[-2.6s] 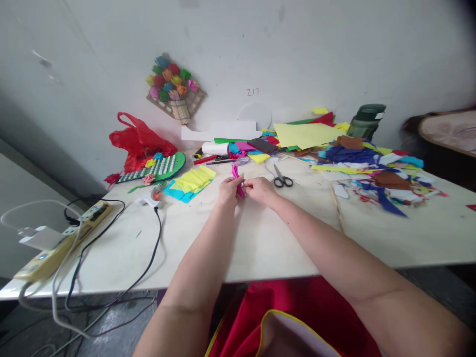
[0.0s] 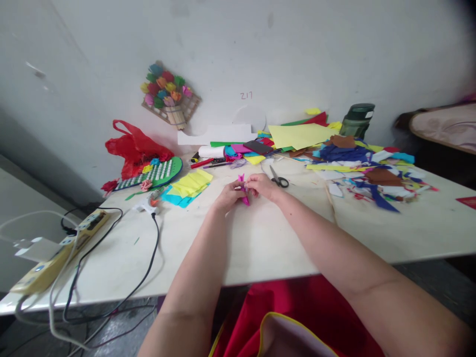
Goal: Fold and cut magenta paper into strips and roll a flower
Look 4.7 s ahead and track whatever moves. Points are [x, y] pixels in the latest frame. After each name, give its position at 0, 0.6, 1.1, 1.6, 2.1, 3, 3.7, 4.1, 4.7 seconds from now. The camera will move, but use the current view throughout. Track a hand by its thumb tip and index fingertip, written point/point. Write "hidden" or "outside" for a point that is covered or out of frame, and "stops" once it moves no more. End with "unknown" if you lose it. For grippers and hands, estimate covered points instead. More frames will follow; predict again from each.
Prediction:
right hand: [247, 186]/[247, 188] [248, 186]/[248, 189] [248, 183]/[247, 187] [253, 187]/[246, 187] [263, 175]/[259, 175] [248, 192]/[247, 189] [246, 190]/[246, 190] [245, 188]/[244, 187] [246, 187]/[245, 186]

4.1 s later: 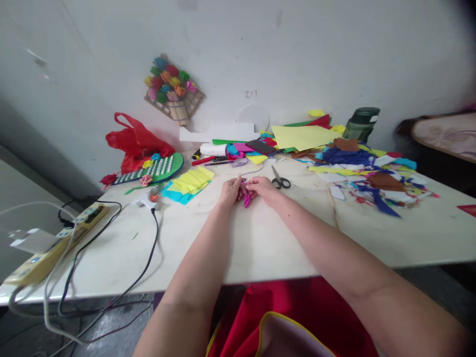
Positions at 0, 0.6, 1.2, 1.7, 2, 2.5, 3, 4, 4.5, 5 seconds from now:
left hand: [243, 175]/[248, 181] [239, 172]/[246, 180] [236, 171]/[246, 176] [237, 170]/[244, 177] [242, 173]/[238, 182] [241, 172]/[236, 180] [245, 171]/[243, 181] [239, 187]/[237, 177] [243, 190]/[241, 180] [248, 192]/[244, 184]
right hand: [246, 187]/[246, 186] [248, 186]/[247, 185] [246, 188]/[245, 186] [244, 186]/[242, 188] [242, 187]/[242, 189] [239, 188]/[240, 191] [238, 192]/[240, 193] [245, 181]/[245, 185] stops

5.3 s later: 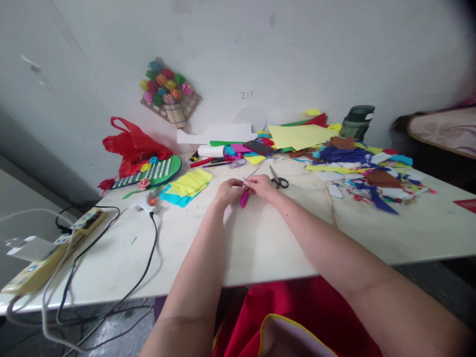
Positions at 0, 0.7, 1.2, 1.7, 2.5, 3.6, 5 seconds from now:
pleated magenta paper: [245, 196] [247, 198] [254, 198] stops

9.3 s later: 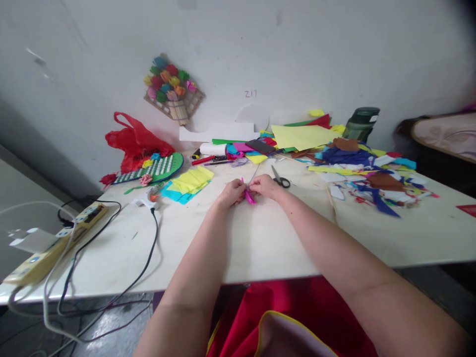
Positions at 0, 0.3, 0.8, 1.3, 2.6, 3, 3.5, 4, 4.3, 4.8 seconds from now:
left hand: [248, 185]/[244, 188] [248, 185]/[244, 188] [248, 183]/[242, 187] [244, 187]/[239, 187] [235, 177]/[231, 181] [234, 173]/[228, 184] [234, 175]/[228, 183] [239, 176]/[233, 182] [240, 176]/[235, 182] [241, 179]/[239, 182]
right hand: [251, 190]/[249, 191] [251, 188]/[250, 189] [252, 189]/[253, 189] [256, 188]/[255, 189] [248, 183]/[250, 185] [245, 181]/[248, 185] [247, 180]/[251, 184] [246, 181]/[244, 182] [244, 181]/[242, 183] [242, 186]/[243, 185]

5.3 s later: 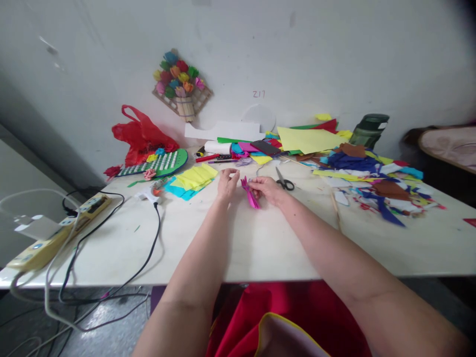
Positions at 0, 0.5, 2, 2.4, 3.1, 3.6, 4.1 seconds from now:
left hand: [238, 173]/[238, 174] [248, 187]/[248, 185] [246, 188]/[244, 188] [239, 183]/[245, 176] [243, 186]/[247, 182] [249, 187]/[247, 181] [251, 189]/[246, 179]

